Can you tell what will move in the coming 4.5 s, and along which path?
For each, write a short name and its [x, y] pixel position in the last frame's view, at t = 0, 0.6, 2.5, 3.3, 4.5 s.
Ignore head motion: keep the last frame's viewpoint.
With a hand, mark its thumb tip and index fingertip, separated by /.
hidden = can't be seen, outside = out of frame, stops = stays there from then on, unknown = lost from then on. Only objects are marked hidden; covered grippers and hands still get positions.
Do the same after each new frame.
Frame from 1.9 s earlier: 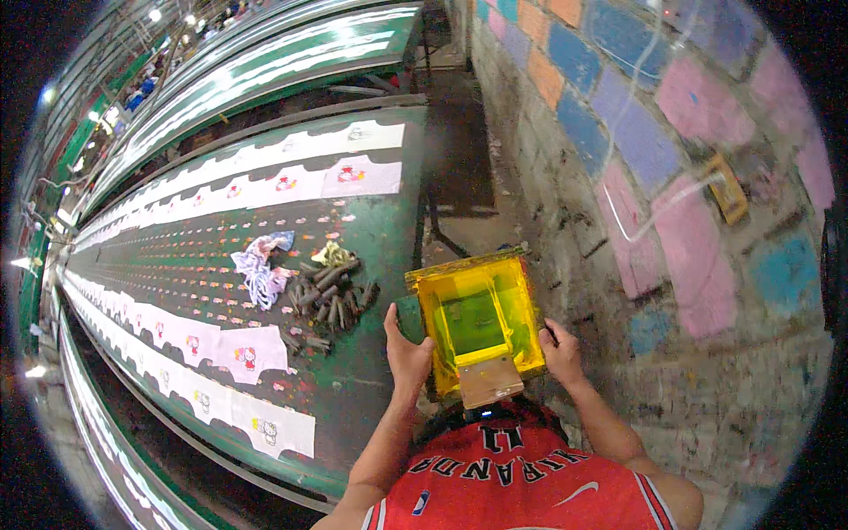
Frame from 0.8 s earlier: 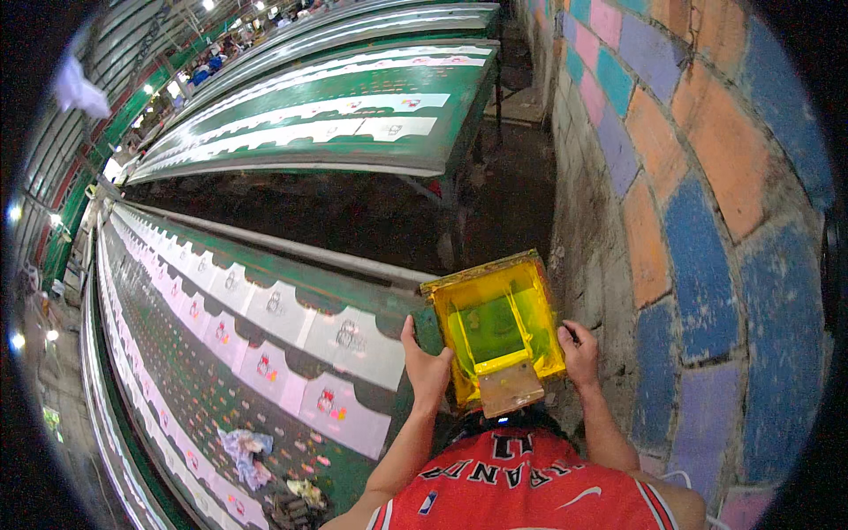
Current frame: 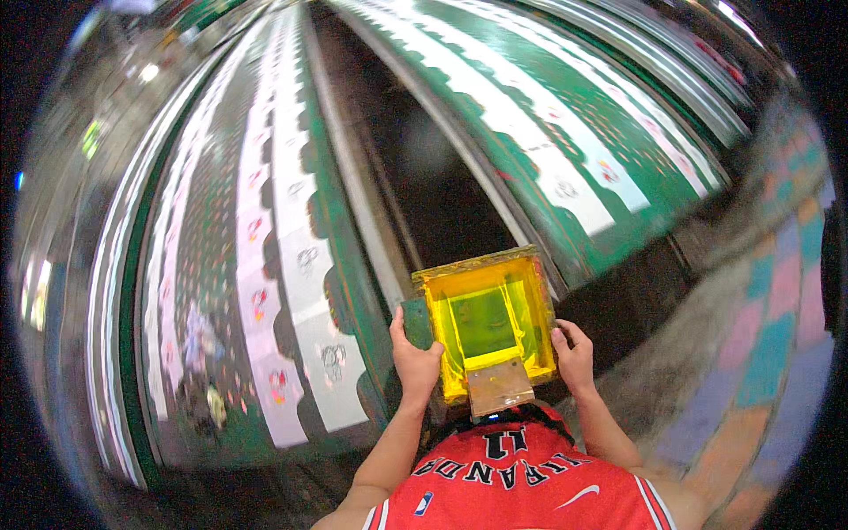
yellow-inked screen printing frame: [485, 322] [401, 369] [349, 364] [343, 364] [314, 281]
wooden squeegee: [500, 386] [465, 382] [381, 347] [345, 363] [332, 268]
left hand: [436, 344]/[398, 309] [398, 418]/[349, 435] [360, 401]/[338, 432] [358, 400]/[335, 431] [326, 316]/[303, 345]
right hand: [552, 333]/[554, 323] [440, 310]/[434, 304] [368, 323]/[350, 327] [355, 348]/[341, 358] [341, 253]/[329, 261]

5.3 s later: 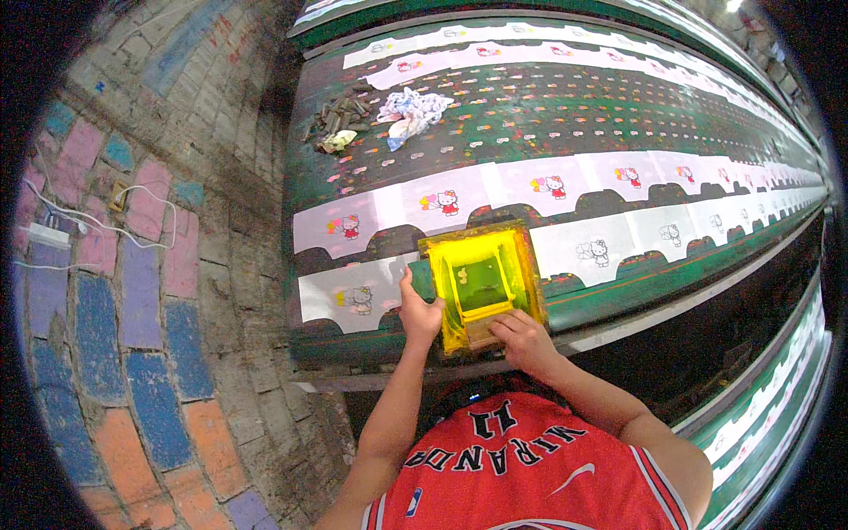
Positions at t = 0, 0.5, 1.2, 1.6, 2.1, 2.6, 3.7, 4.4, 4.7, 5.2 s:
yellow-inked screen printing frame: [482, 285] [481, 285] [565, 258] [584, 261] [587, 260] [587, 263] [661, 239] stops
wooden squeegee: [490, 330] [478, 270] [578, 291] [598, 291] [608, 304] [582, 230] [680, 261] [685, 278] [671, 244] [679, 265]
left hand: [439, 298]/[405, 270] [439, 298]/[405, 268] [521, 275]/[489, 242] [549, 272]/[526, 239] [550, 273]/[527, 240] [550, 273]/[530, 239] [639, 247]/[622, 219] stops
right hand: [508, 338]/[492, 324] [490, 278]/[481, 265] [594, 306]/[585, 289] [613, 302]/[605, 288] [622, 311]/[613, 298] [592, 242]/[588, 233] [688, 273]/[684, 260] [692, 286]/[688, 274] [679, 254]/[674, 241] [686, 274]/[682, 262]

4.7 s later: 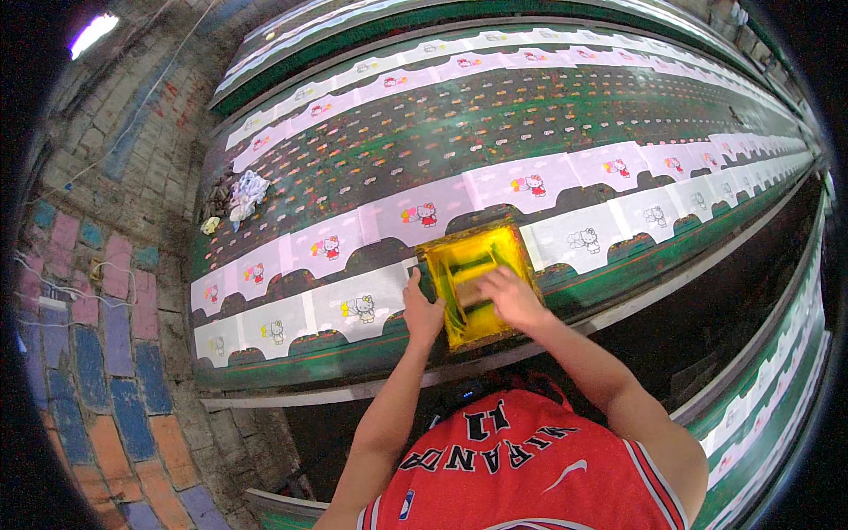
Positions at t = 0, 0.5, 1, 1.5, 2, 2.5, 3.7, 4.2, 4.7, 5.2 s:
yellow-inked screen printing frame: [481, 282] [481, 281] [558, 248] [575, 252] [578, 252] [579, 254] [649, 226] stops
wooden squeegee: [478, 288] [488, 313] [574, 274] [595, 275] [598, 277] [582, 242] [670, 243] [671, 243] [669, 253] [646, 198]
left hand: [440, 297]/[413, 267] [440, 300]/[413, 271] [520, 269]/[489, 239] [542, 267]/[515, 238] [543, 267]/[517, 235] [545, 269]/[519, 236] [628, 237]/[606, 211] stops
right hand: [495, 298]/[482, 284] [504, 322]/[492, 309] [587, 286]/[577, 272] [607, 287]/[598, 272] [612, 286]/[602, 273] [594, 252]/[584, 240] [678, 251]/[673, 241] [679, 250]/[674, 240] [678, 258]/[672, 248] [653, 204]/[650, 197]

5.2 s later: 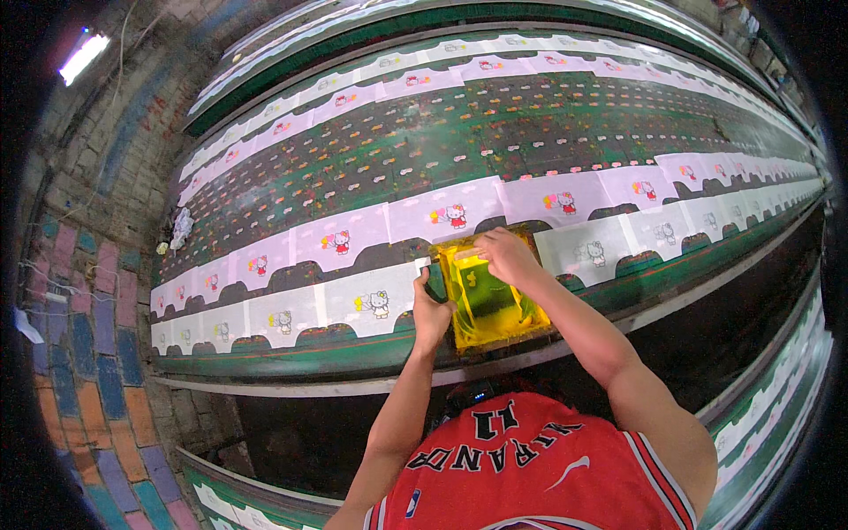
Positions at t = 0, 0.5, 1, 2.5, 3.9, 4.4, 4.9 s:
yellow-inked screen printing frame: [493, 289] [496, 282] [584, 262] [586, 261] [656, 244] stops
wooden squeegee: [477, 254] [504, 325] [601, 290] [601, 289] [680, 274] [659, 226] [672, 262]
left hand: [452, 302]/[426, 271] [457, 298]/[430, 266] [551, 274]/[523, 243] [556, 277]/[528, 247] [635, 255]/[614, 228] stops
right hand: [490, 262]/[483, 253] [520, 328]/[510, 317] [612, 297]/[605, 287] [612, 296]/[605, 287] [688, 281]/[682, 269] [666, 233]/[661, 224] [677, 268]/[674, 259]

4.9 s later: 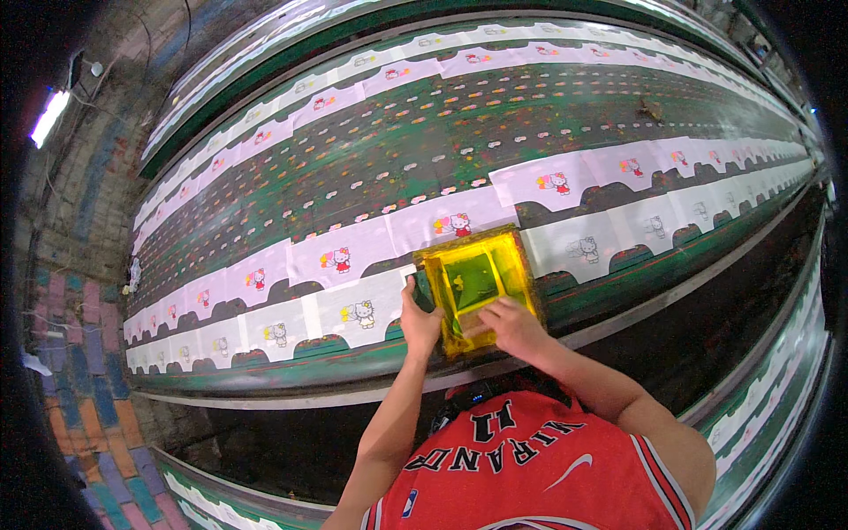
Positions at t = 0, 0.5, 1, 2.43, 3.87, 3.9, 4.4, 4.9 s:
yellow-inked screen printing frame: [476, 288] [555, 259] [576, 258] [580, 260] [580, 262] [578, 262] [621, 236] [647, 234]
wooden squeegee: [482, 319] [569, 289] [597, 284] [583, 289] [597, 292] [596, 293] [638, 263] [664, 255]
left hand: [440, 308]/[408, 279] [517, 282]/[488, 250] [543, 274]/[518, 244] [538, 262]/[520, 247] [552, 275]/[523, 250] [550, 276]/[522, 250] [592, 254]/[570, 221] [625, 246]/[604, 217]
right hand: [493, 326]/[486, 315] [581, 299]/[574, 289] [609, 291]/[602, 279] [598, 286]/[589, 281] [606, 298]/[599, 288] [607, 298]/[600, 288] [648, 269]/[643, 259] [672, 262]/[667, 252]

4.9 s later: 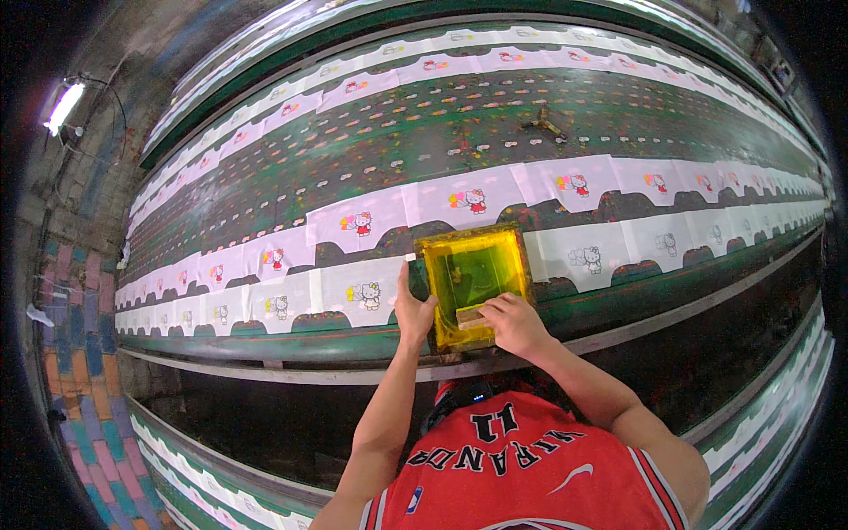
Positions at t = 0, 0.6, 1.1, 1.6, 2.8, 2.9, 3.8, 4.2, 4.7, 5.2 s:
yellow-inked screen printing frame: [474, 284] [477, 285] [479, 288] [476, 285] [581, 267] [582, 266] [583, 268] [626, 253] [660, 251] [661, 251]
wooden squeegee: [480, 315] [480, 317] [472, 290] [477, 318] [595, 297] [599, 302] [593, 298] [637, 285] [673, 275] [677, 278]
left hand: [432, 296]/[404, 261] [434, 299]/[407, 264] [436, 300]/[409, 264] [436, 299]/[408, 263] [546, 280]/[521, 246] [547, 281]/[521, 248] [547, 281]/[523, 248] [595, 267]/[573, 236] [636, 258]/[618, 230] [639, 259]/[620, 230]
right hand: [495, 325]/[484, 311] [493, 329]/[484, 314] [485, 300]/[477, 288] [490, 323]/[481, 310] [607, 306]/[600, 293] [611, 309]/[605, 298] [604, 303]/[597, 292] [648, 293]/[643, 281] [681, 284]/[677, 272] [685, 286]/[681, 274]

